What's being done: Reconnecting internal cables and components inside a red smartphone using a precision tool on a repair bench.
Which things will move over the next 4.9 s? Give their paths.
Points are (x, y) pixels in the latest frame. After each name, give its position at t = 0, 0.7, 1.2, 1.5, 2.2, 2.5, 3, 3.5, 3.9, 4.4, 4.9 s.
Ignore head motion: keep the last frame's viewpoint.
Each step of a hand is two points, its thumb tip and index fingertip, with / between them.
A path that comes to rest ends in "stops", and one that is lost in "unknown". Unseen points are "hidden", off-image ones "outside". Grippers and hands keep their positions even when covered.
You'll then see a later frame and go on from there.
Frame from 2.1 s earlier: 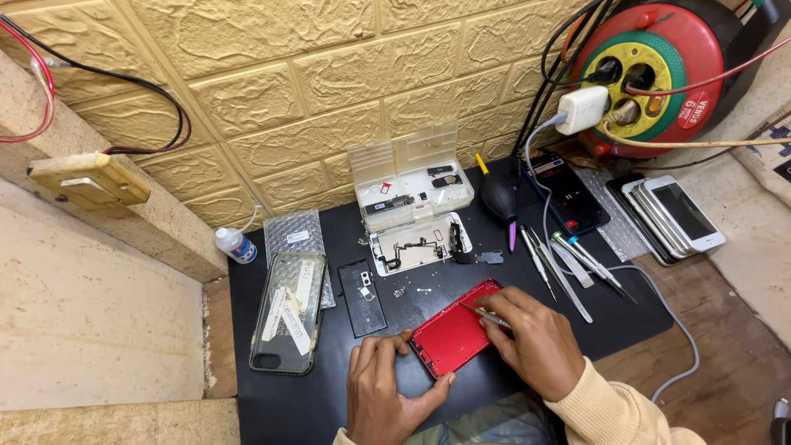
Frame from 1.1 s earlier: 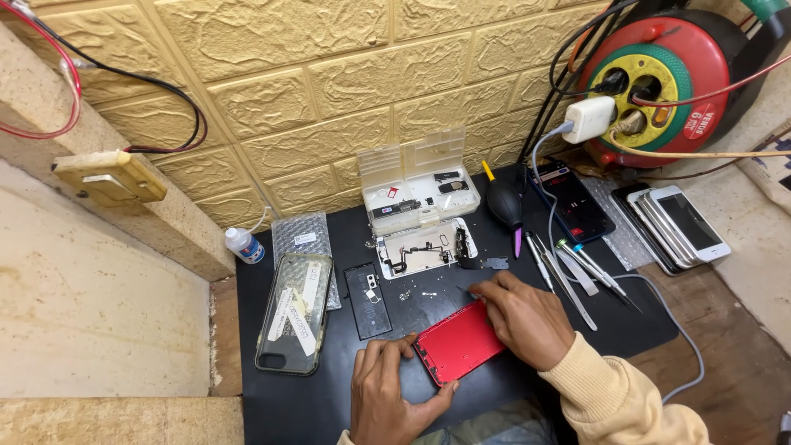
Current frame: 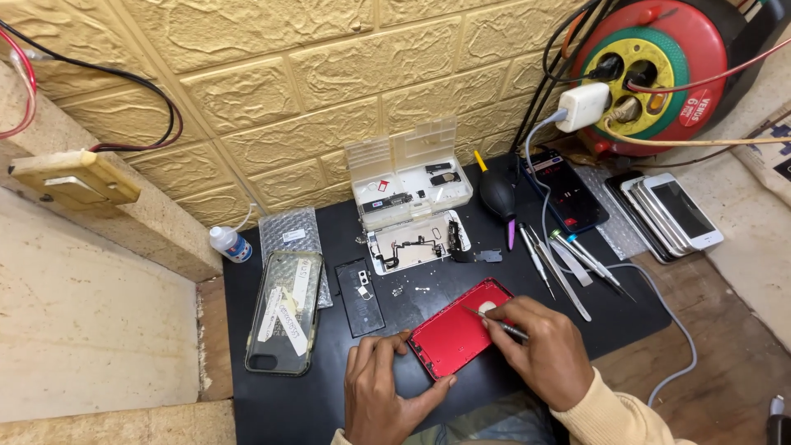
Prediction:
silver precision screwdriver: (504, 326) (489, 327) stops
right hand: (488, 322)/(491, 320) (475, 326)/(478, 325) (474, 326)/(477, 324) (474, 326)/(477, 324) (471, 326)/(471, 315) (467, 329)/(468, 312) (471, 326)/(467, 311) (472, 327)/(471, 316) stops

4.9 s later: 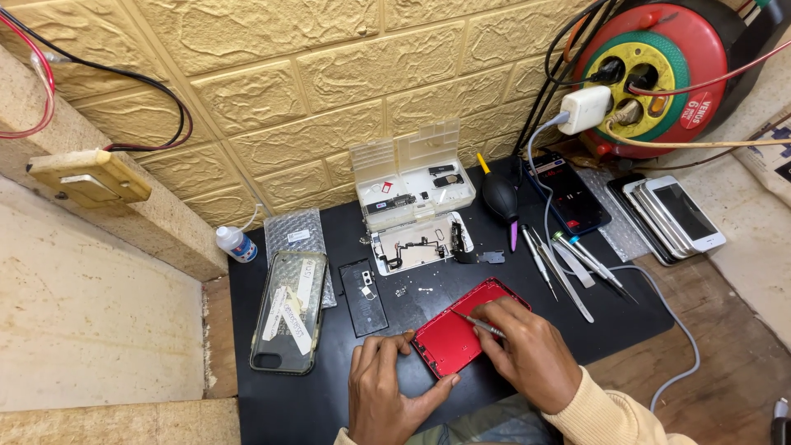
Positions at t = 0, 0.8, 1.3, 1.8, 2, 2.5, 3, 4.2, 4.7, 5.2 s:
silver precision screwdriver: (486, 326) (486, 291) (471, 289) (475, 290) (476, 291) (481, 292) (470, 303) (473, 303) (473, 305) (462, 321)
right hand: (477, 328)/(472, 320) (489, 294)/(478, 283) (482, 295)/(468, 280) (476, 299)/(458, 276) (480, 302)/(463, 282) (490, 302)/(484, 300) (476, 307)/(463, 302) (472, 312)/(467, 308) (468, 315)/(471, 311) (472, 323)/(474, 313)

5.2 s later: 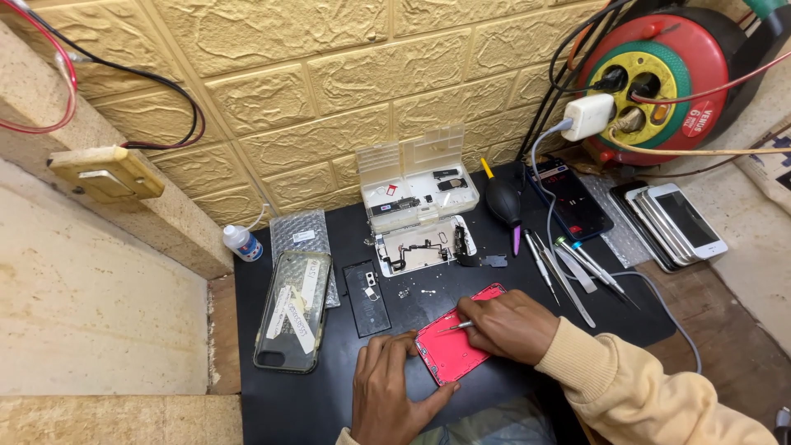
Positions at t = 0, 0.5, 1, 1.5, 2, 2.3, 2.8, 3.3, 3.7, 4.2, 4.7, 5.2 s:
silver precision screwdriver: (463, 325) (470, 289) (467, 289) (467, 287) (470, 283) (466, 309) (460, 315) (455, 299) (452, 291) (479, 284) (476, 280) (525, 273)
right hand: (474, 327)/(476, 317) (473, 297)/(476, 289) (471, 295)/(473, 286) (472, 293)/(473, 284) (471, 289)/(472, 283) (469, 316)/(459, 310) (463, 328)/(460, 317) (460, 307)/(457, 294) (458, 296)/(452, 285) (472, 291)/(469, 285) (469, 286)/(467, 281) (530, 287)/(516, 278)

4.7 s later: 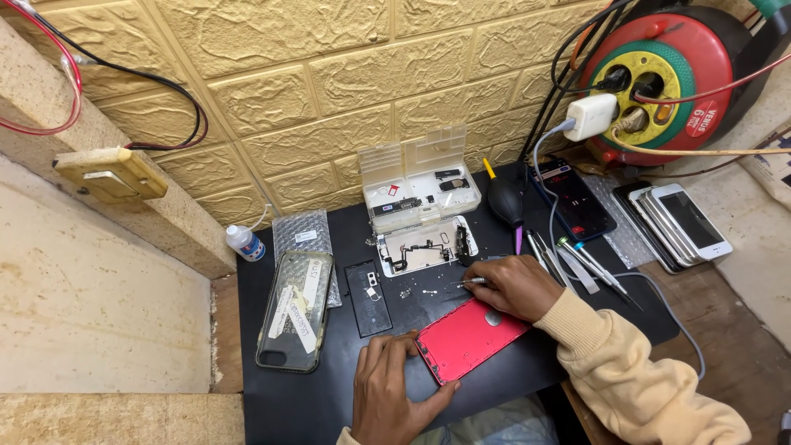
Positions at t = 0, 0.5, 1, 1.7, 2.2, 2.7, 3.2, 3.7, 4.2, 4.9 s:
red phone back housing: (473, 335) (473, 330) (473, 329) (475, 335) (475, 340) (460, 287) (441, 282) (460, 314) (466, 335) (459, 336)
silver precision screwdriver: (476, 281) (525, 274) (539, 317) (506, 278) (508, 295) (551, 289) (532, 316) (542, 279) (540, 272) (525, 294)
left hand: (458, 380)/(416, 355) (451, 372)/(415, 350) (459, 373)/(418, 356) (461, 383)/(418, 357) (445, 380)/(415, 363) (446, 356)/(435, 309) (408, 296)/(418, 280) (420, 297)/(435, 300) (424, 316)/(444, 310) (415, 316)/(426, 312)
right hand: (469, 287)/(468, 281) (530, 287)/(516, 279) (528, 315)/(525, 314) (513, 291)/(531, 299) (498, 301)/(503, 304) (510, 297)/(544, 310) (531, 295)/(501, 313) (514, 276)/(535, 287) (538, 282)/(528, 297) (533, 299)/(518, 294)

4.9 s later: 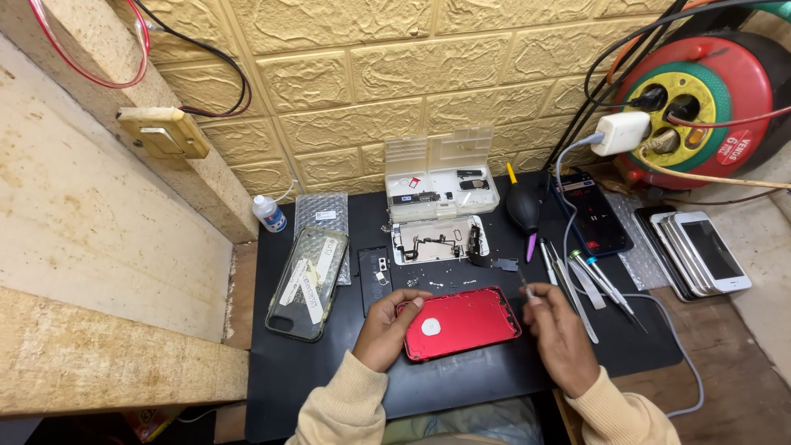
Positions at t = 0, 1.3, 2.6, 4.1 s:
silver precision screwdriver: (530, 294) (479, 340) (475, 330) (462, 320)
left hand: (420, 299)/(432, 297) (440, 367)/(417, 323) (432, 357)/(422, 332) (432, 357)/(423, 331)
right hand: (537, 299)/(523, 293) (476, 347)/(483, 340) (468, 330)/(473, 333) (463, 324)/(468, 325)

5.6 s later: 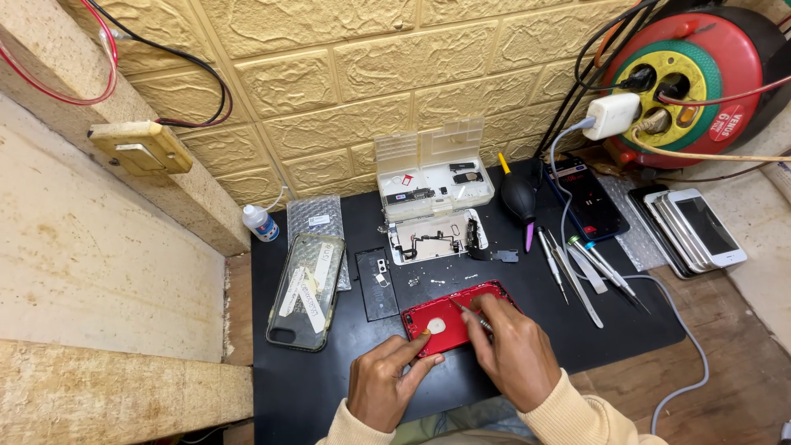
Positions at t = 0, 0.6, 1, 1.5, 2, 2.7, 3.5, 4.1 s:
silver precision screwdriver: (476, 318) (474, 315) (474, 316) (481, 318) (540, 289) (511, 290) (505, 320) (496, 321)
right hand: (466, 318)/(476, 314) (471, 319)/(473, 313) (467, 320)/(473, 313) (476, 322)/(477, 317) (557, 306)/(533, 278) (526, 297)/(499, 268) (491, 320)/(495, 317) (487, 322)/(491, 322)

